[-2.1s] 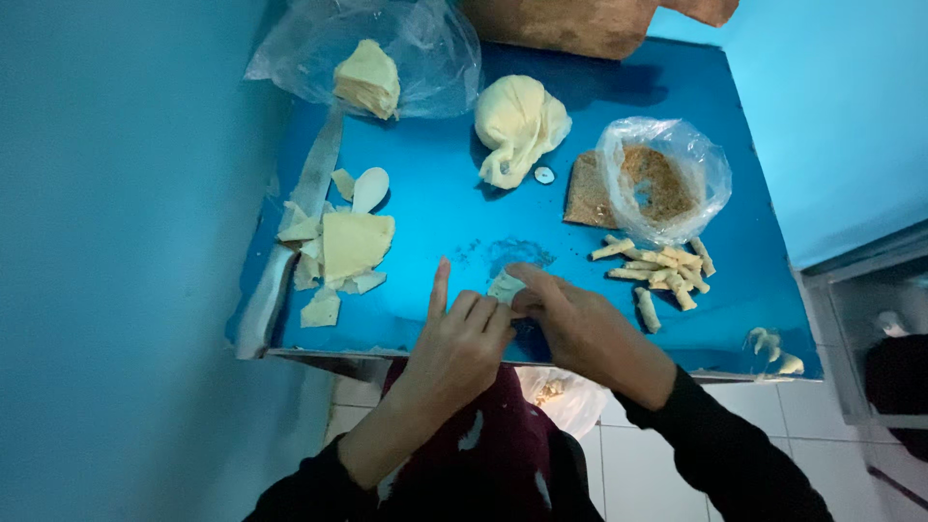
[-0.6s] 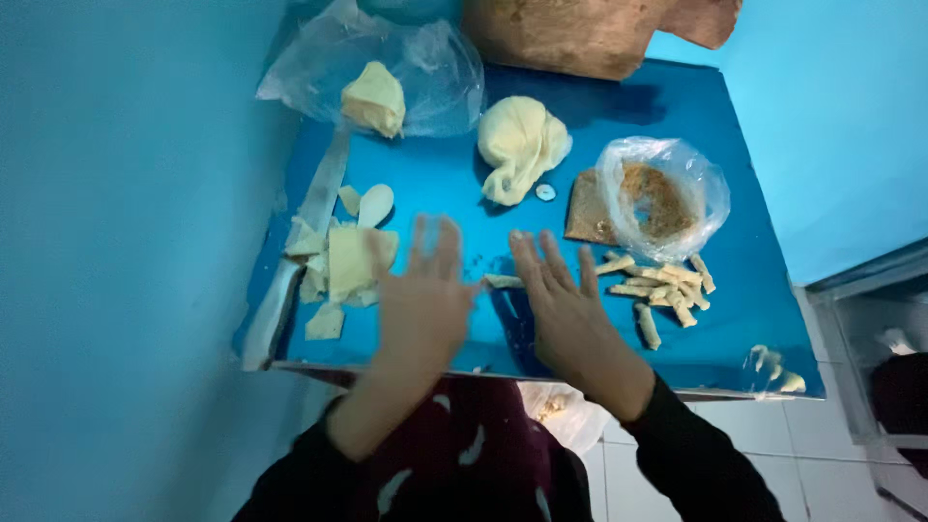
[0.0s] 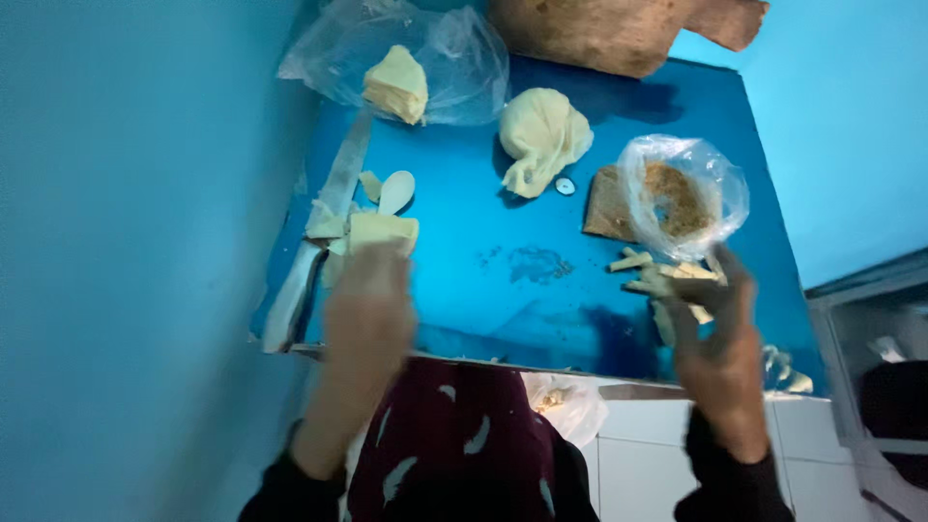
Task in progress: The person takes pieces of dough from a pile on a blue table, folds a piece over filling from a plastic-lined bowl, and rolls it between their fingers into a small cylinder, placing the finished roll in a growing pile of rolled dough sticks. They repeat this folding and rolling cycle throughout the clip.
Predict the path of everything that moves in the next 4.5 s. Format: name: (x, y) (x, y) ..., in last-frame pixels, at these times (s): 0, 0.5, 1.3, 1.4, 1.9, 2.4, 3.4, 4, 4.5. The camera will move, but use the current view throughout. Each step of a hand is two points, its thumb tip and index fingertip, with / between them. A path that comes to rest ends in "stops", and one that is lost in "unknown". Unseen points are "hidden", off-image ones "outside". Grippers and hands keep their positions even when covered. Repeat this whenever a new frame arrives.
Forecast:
thin pale dough wrapper: (690, 273) (553, 323) hidden hidden hidden hidden hidden hidden hidden
thin pale dough wrapper: (383, 232) (383, 232) (383, 232) (383, 232) (378, 226) (518, 280) (540, 312) stops
left hand: (410, 264)/(408, 250) (545, 325)/(553, 307) (354, 266)/(345, 245) (358, 264)/(344, 238) (384, 237)/(349, 208) (469, 265)/(467, 232) (509, 352)/(511, 324) stops
right hand: (667, 306)/(713, 250) (559, 333)/(575, 270) (464, 284)/(447, 233) (404, 277)/(379, 215) (406, 219)/(403, 179) (547, 259)/(547, 219) (800, 414)/(765, 376) (567, 304)/(524, 283) (564, 309)/(540, 276)

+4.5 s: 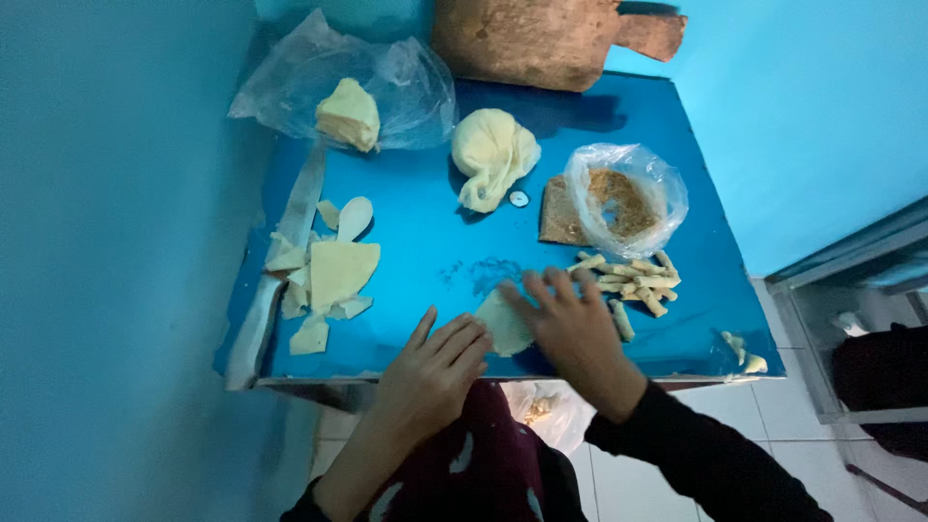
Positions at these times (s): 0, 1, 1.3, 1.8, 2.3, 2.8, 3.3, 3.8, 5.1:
left hand: (481, 370)/(486, 341) (482, 341)/(460, 329) (478, 339)/(463, 332) (488, 337)/(467, 336) (488, 354)/(498, 334) (475, 345)/(486, 342) (472, 346)/(484, 343) (467, 335)/(482, 335) (465, 326)/(468, 324)
right hand: (535, 317)/(509, 287) (625, 200)/(637, 164) (493, 334)/(493, 292) (543, 331)/(544, 276) (539, 337)/(535, 278) (519, 342)/(515, 292) (516, 344)/(521, 302) (519, 352)/(505, 306) (511, 323)/(495, 285)

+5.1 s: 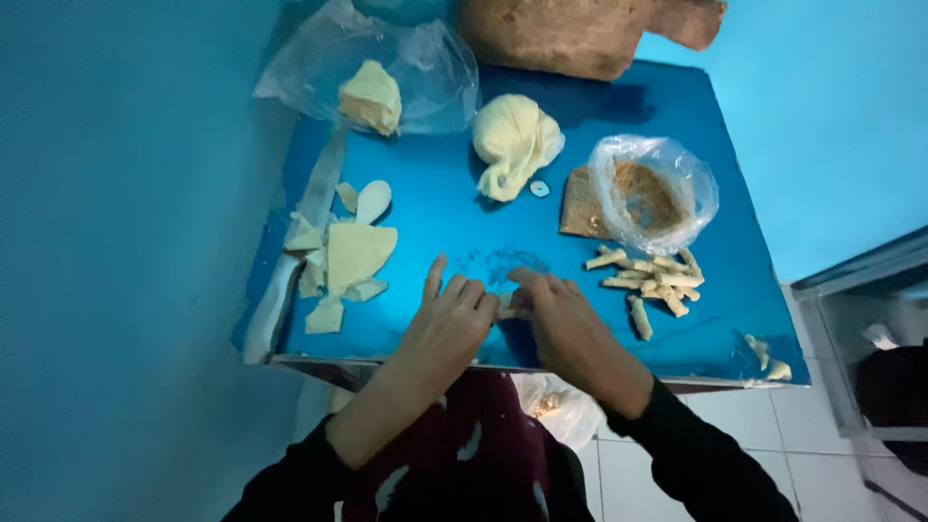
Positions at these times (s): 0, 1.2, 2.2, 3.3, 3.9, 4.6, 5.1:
thin pale dough wrapper: (360, 252) (374, 246) (512, 183) (502, 298) (509, 305) (503, 309) (513, 309)
left hand: (478, 315)/(481, 312) (364, 252)/(353, 245) (369, 239)/(357, 212) (473, 333)/(482, 306) (488, 364)/(491, 328) (485, 365)/(485, 337) (495, 361)/(490, 338)
right hand: (525, 314)/(511, 275) (718, 284)/(740, 256) (529, 188)/(527, 151) (511, 330)/(510, 259) (785, 410)/(756, 366) (525, 311)/(488, 276) (525, 295)/(501, 284)

